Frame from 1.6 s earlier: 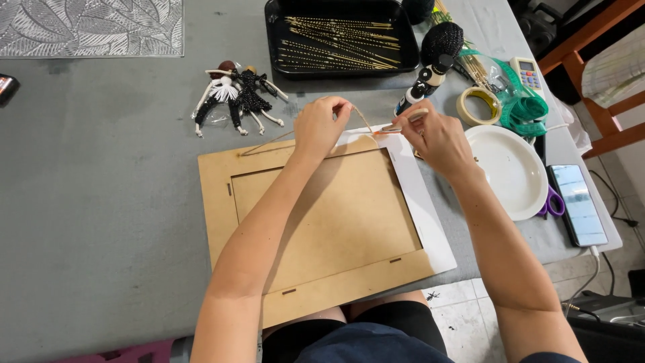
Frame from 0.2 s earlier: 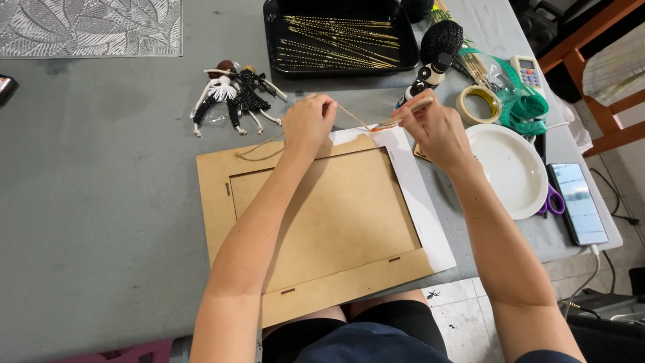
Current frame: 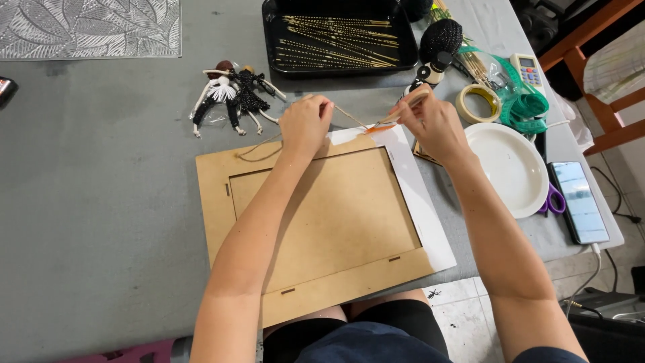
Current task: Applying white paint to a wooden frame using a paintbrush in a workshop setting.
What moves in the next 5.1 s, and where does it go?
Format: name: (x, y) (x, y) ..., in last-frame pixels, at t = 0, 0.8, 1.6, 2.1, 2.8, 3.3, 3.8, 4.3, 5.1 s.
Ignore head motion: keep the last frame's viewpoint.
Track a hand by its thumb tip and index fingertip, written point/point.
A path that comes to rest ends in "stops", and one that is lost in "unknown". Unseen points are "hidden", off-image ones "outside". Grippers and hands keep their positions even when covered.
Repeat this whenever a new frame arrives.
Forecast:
flat paintbrush with wooden handle and orange bristles: (399, 111) (383, 116) (403, 109) (416, 104) (421, 117) (409, 115) (407, 121) (415, 122) (393, 129)
right hand: (396, 104)/(401, 105) (379, 103)/(392, 107) (416, 90)/(422, 92) (428, 87)/(432, 89) (424, 110)/(431, 110) (408, 112)/(416, 108) (408, 114)/(417, 111) (417, 110)/(427, 110) (396, 121)/(404, 119)

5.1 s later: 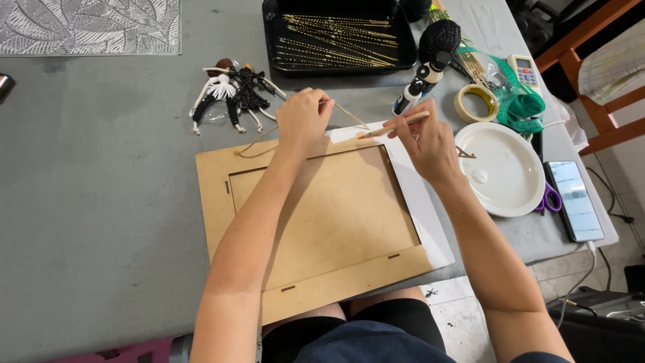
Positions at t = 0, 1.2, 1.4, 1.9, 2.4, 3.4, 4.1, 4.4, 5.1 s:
flat paintbrush with wooden handle and orange bristles: (393, 126) (360, 124) (362, 137) (369, 116) (371, 123) (365, 93) (374, 89) (389, 93) (376, 141)
twine hanging cord of the frame: (328, 101) (328, 99) (327, 99) (330, 98) (333, 97) (340, 168) (340, 170) (343, 166) (330, 102)
left hand: (329, 103)/(327, 107) (331, 102)/(326, 107) (329, 99)/(327, 104) (329, 97)/(327, 104) (337, 97)/(331, 103) (332, 163)/(334, 166) (333, 167)/(333, 169) (340, 164)/(341, 161) (333, 106)/(343, 99)
right hand: (396, 118)/(404, 116) (358, 124)/(369, 118) (360, 129)/(370, 127) (371, 108)/(379, 108) (371, 120)/(381, 115) (361, 72)/(376, 74) (373, 69)/(389, 74) (395, 77)/(405, 79) (377, 136)/(389, 135)

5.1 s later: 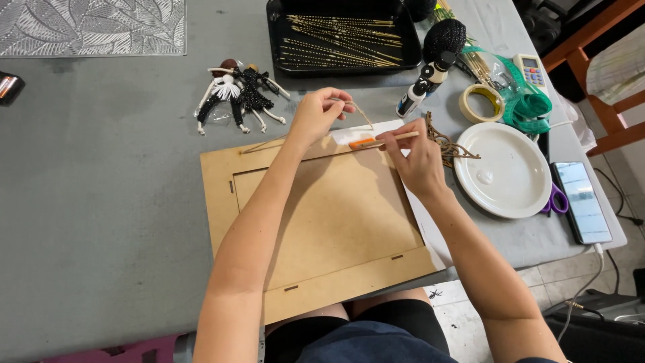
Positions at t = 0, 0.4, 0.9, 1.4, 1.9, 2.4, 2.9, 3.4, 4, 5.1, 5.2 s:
flat paintbrush with wooden handle and orange bristles: (384, 140) (388, 140) (448, 146) (560, 158) (535, 161) (531, 158) (451, 116) (377, 106) (381, 103) (395, 104) (392, 107)
twine hanging cord of the frame: (338, 101) (337, 98) (339, 102) (340, 101) (333, 103) (331, 103) (323, 103) stops
left hand: (341, 106)/(351, 98) (337, 107)/(345, 97) (332, 109)/(345, 98) (332, 107)/(344, 102) (330, 108)/(335, 95) (327, 108)/(332, 95) (312, 105)/(325, 108) (309, 104)/(326, 109) (310, 102)/(327, 107) (316, 108)/(326, 110) (316, 108)/(327, 111)
right hand: (385, 135)/(397, 135) (389, 136)/(400, 134) (456, 139)/(467, 136) (577, 150)/(561, 139) (547, 155)/(535, 154) (545, 152)/(533, 154) (462, 106)/(456, 109) (373, 98)/(382, 102) (376, 95)/(388, 97) (390, 96)/(402, 98) (386, 99)/(397, 102)

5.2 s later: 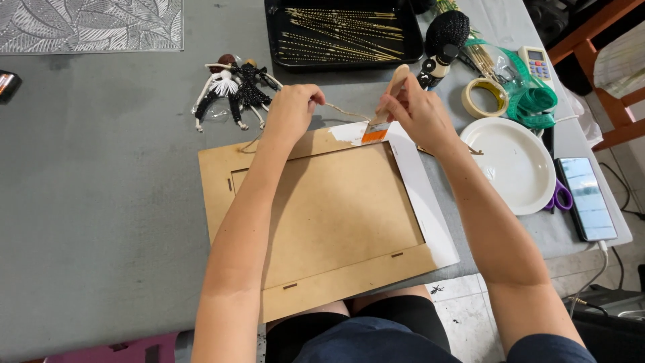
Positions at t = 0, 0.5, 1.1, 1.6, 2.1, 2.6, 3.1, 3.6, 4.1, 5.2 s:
flat paintbrush with wooden handle and orange bristles: (387, 104) (389, 103) (386, 102) (392, 97) (392, 130) (405, 124) (397, 124) (404, 141) (425, 133) (405, 132)
right hand: (381, 96)/(392, 98) (385, 96)/(396, 98) (384, 94)/(396, 98) (391, 90)/(401, 91) (394, 125)/(403, 121) (407, 116)/(414, 115) (396, 121)/(403, 118) (409, 137)/(415, 134) (433, 130)/(439, 128) (404, 131)/(416, 127)

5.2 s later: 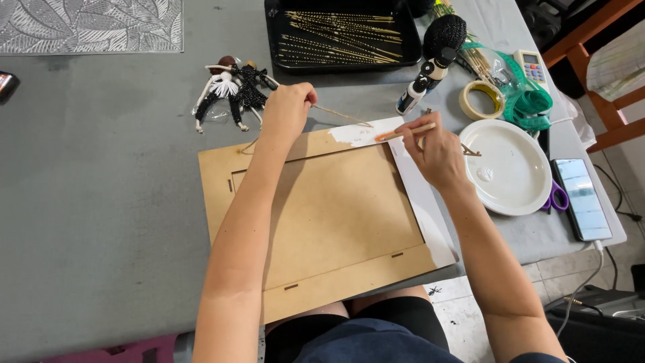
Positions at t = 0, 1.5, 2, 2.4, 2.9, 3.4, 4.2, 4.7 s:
flat paintbrush with wooden handle and orange bristles: (405, 132) (415, 121) (415, 109) (427, 111) (409, 120) (402, 95) (405, 103) (423, 126)
right hand: (404, 131)/(416, 127) (416, 115)/(426, 111) (414, 104)/(422, 102) (425, 101)/(435, 100) (408, 112)/(420, 113) (398, 80)/(418, 68) (402, 97)/(415, 94) (423, 118)/(434, 119)

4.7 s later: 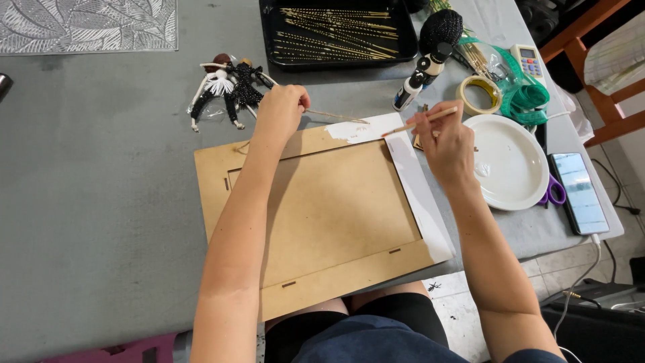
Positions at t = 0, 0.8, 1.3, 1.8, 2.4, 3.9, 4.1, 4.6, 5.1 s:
flat paintbrush with wooden handle and orange bristles: (419, 122) (381, 123) (376, 118) (378, 122) (385, 126) (372, 131) (374, 116) (375, 115) (391, 119)
twine hanging cord of the frame: (304, 109) (317, 95) (320, 93) (331, 98) (330, 96) (329, 95) (330, 96) (333, 96) (334, 99)
left hand: (300, 110)/(303, 113) (317, 97)/(318, 87) (318, 96)/(320, 83) (333, 103)/(335, 90) (330, 101)/(333, 88) (331, 100)/(334, 89) (331, 100)/(333, 90) (335, 101)/(337, 89) (335, 104)/(338, 93)
right hand: (418, 113)/(430, 115) (381, 118)/(393, 116) (373, 113)/(386, 112) (380, 115)/(390, 115) (389, 111)/(398, 113) (370, 124)/(382, 121) (368, 110)/(382, 109) (370, 110)/(381, 107) (390, 112)/(399, 111)

